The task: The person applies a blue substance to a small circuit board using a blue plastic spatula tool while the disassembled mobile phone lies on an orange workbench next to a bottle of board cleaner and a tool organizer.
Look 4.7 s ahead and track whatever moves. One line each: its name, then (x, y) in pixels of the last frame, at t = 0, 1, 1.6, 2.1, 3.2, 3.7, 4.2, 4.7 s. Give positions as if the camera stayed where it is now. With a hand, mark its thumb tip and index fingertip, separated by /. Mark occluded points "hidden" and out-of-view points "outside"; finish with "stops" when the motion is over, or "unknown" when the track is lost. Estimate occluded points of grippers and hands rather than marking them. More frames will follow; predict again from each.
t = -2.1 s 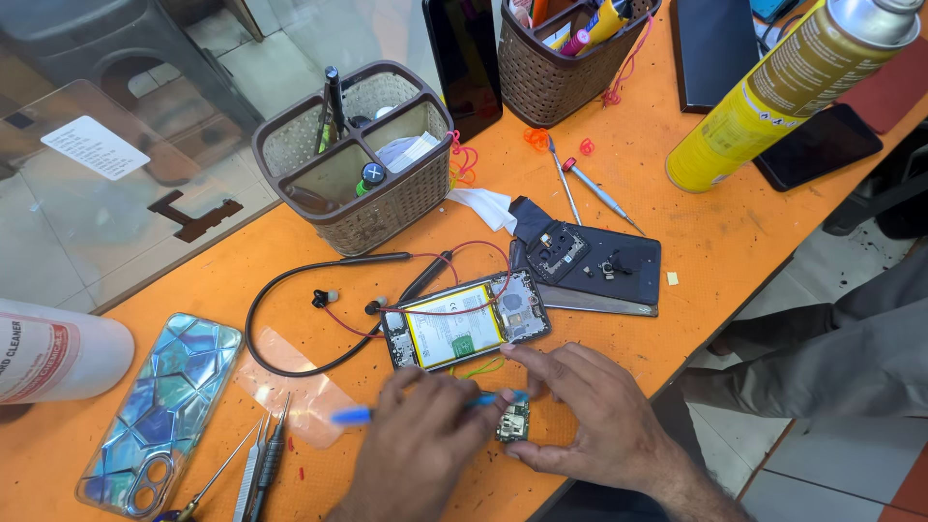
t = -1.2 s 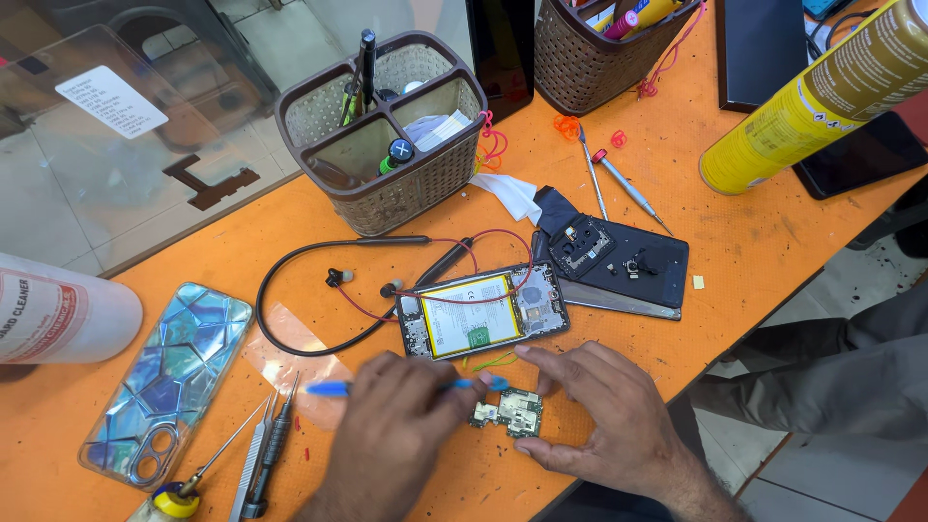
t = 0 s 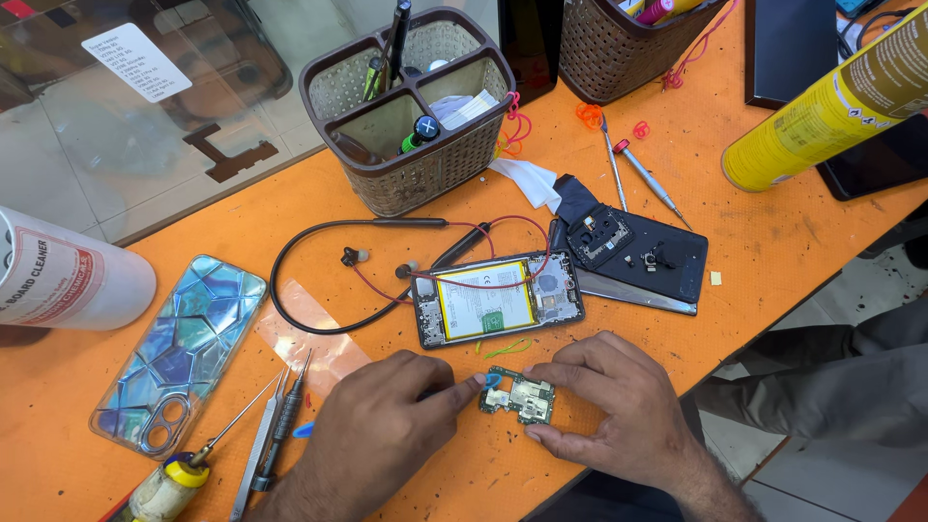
blue plastic brush tool: (399, 406) (438, 399) (448, 382) (457, 367) (450, 387) (435, 375) (423, 388) (411, 372)
left hand: (455, 417)/(475, 386) (487, 440)/(501, 415) (512, 430)/(525, 399) (517, 417)/(537, 387) (497, 403)/(518, 377) (486, 400)/(501, 370) (472, 398)/(490, 376) (459, 398)/(480, 375)
right hand: (536, 431)/(538, 374) (547, 438)/(539, 373) (548, 439)/(541, 348) (544, 437)/(542, 348) (544, 436)/(544, 334) (543, 431)/(544, 335) (541, 428)/(537, 354) (545, 427)/(544, 368)

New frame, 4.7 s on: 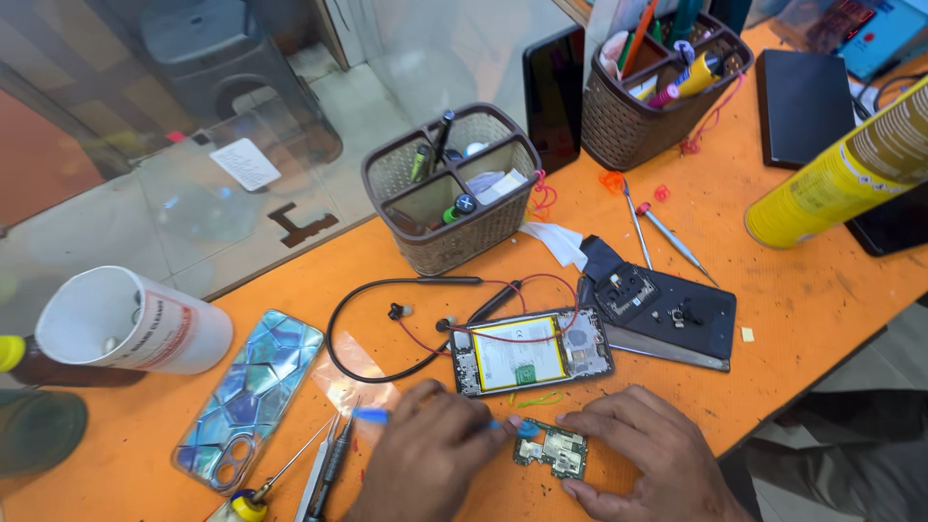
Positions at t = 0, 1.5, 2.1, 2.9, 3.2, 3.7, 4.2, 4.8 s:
blue plastic brush tool: (444, 422) (465, 450) (499, 457) (500, 433) (483, 421) (475, 422) (455, 428) (447, 446)
left hand: (489, 449)/(509, 427) (547, 462)/(516, 458) (567, 470)/(560, 458) (557, 478)/(566, 444) (536, 463)/(550, 429) (518, 460)/(540, 424) (506, 454)/(519, 424) (507, 475)/(509, 453)
right hand: (573, 484)/(571, 422) (585, 465)/(569, 425) (577, 486)/(571, 410) (583, 487)/(575, 383) (579, 489)/(576, 382) (577, 490)/(573, 384) (573, 488)/(567, 398) (572, 492)/(565, 419)

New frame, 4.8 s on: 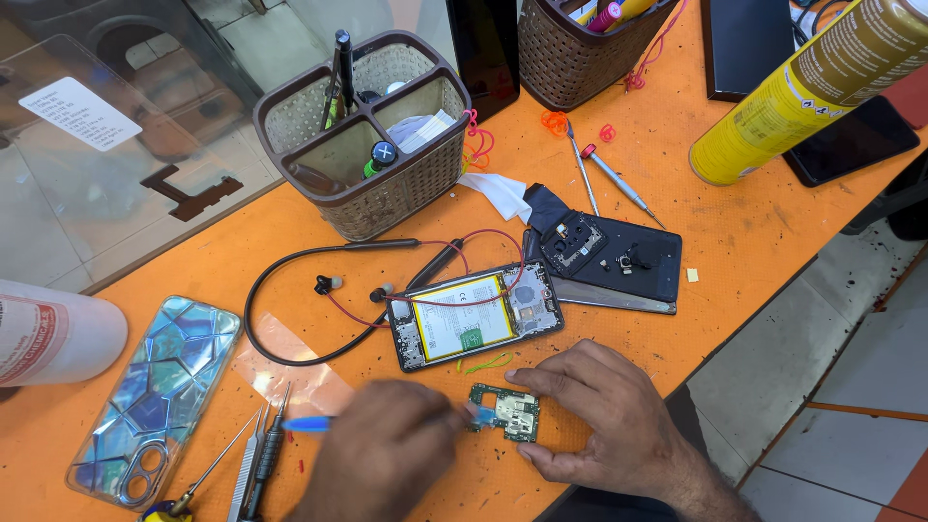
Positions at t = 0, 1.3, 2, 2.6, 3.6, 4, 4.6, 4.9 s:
blue plastic brush tool: (390, 421) (325, 387) (301, 417) (402, 481) (414, 403) (433, 409) (425, 402) (423, 404)
left hand: (457, 442)/(457, 420) (373, 381)/(377, 334) (366, 396)/(363, 383) (451, 435)/(441, 414) (433, 423)/(456, 379) (456, 437)/(479, 389) (456, 443)/(480, 399) (458, 439)/(481, 398)
right hand: (525, 448)/(515, 377) (523, 446)/(514, 384) (518, 445)/(510, 387) (518, 458)/(514, 389) (527, 444)/(550, 401) (517, 450)/(545, 406) (519, 451)/(542, 386) (520, 450)/(534, 380)

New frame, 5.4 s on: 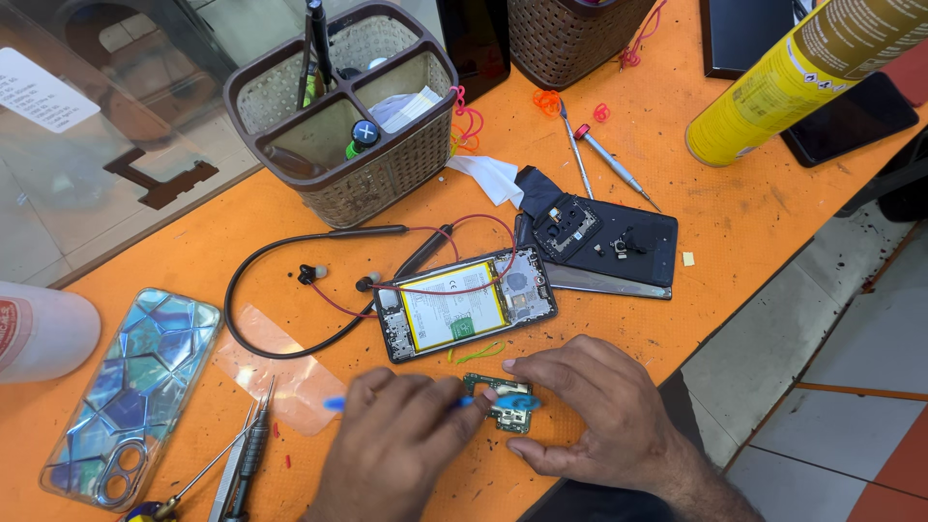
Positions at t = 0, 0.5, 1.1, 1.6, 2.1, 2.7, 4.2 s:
blue plastic brush tool: (431, 403) (418, 407) (404, 402) (391, 394) (386, 402) (371, 401) (406, 397)
left hand: (443, 429)/(467, 389) (437, 431)/(459, 404) (436, 439)/(459, 412) (424, 427)/(448, 402) (412, 423)/(432, 405) (396, 429)/(425, 401) (451, 429)/(464, 392)
right hand: (513, 443)/(514, 366) (514, 438)/(512, 367) (512, 445)/(511, 370) (513, 446)/(511, 371) (511, 441)/(511, 373) (515, 435)/(513, 371) (521, 448)/(538, 372)

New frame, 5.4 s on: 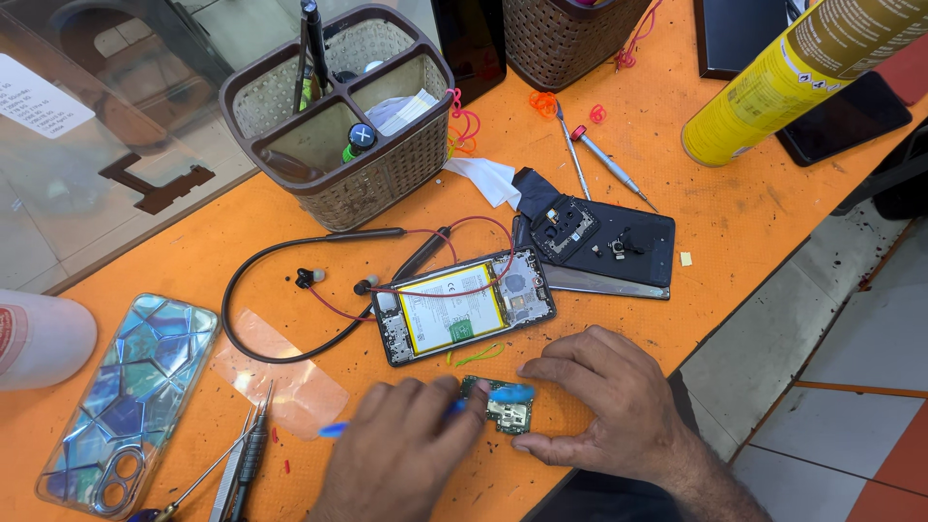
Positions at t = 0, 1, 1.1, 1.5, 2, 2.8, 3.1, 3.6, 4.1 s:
blue plastic brush tool: (426, 412) (431, 411) (407, 389) (418, 408) (405, 415) (405, 431) (370, 426) (361, 413) (363, 442)
left hand: (456, 432)/(477, 388) (461, 426)/(475, 393) (449, 433)/(466, 387) (449, 419)/(465, 389) (443, 425)/(476, 392) (441, 444)/(468, 401) (421, 437)/(444, 399) (410, 419)/(422, 387) (411, 455)/(435, 431)

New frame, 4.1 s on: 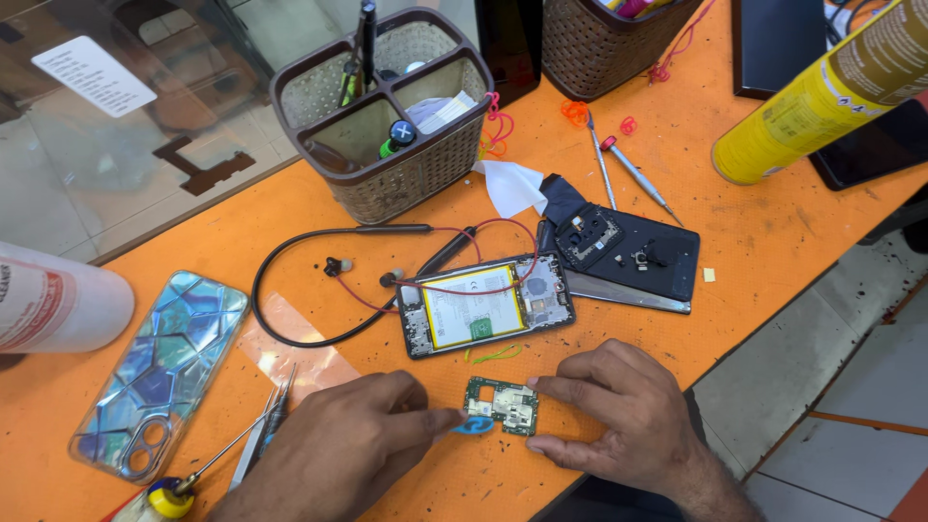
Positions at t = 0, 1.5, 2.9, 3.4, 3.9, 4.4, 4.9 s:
blue plastic brush tool: (384, 431) (434, 420) (434, 408) (429, 404) (441, 409) (447, 414) (471, 434)
small green circuit board: (502, 405) (514, 427) (520, 420) (521, 418) (527, 420) (527, 418) (518, 417)
left hand: (430, 447)/(454, 426) (477, 451)/(510, 426) (485, 424)/(509, 403) (493, 417)/(499, 403) (496, 405)/(501, 399) (505, 411)/(494, 404) (493, 409)/(464, 404)
right hand: (535, 444)/(541, 383) (538, 459)/(542, 393) (546, 444)/(552, 389) (548, 443)/(553, 391) (543, 449)/(550, 390) (550, 444)/(558, 392) (550, 452)/(549, 390)

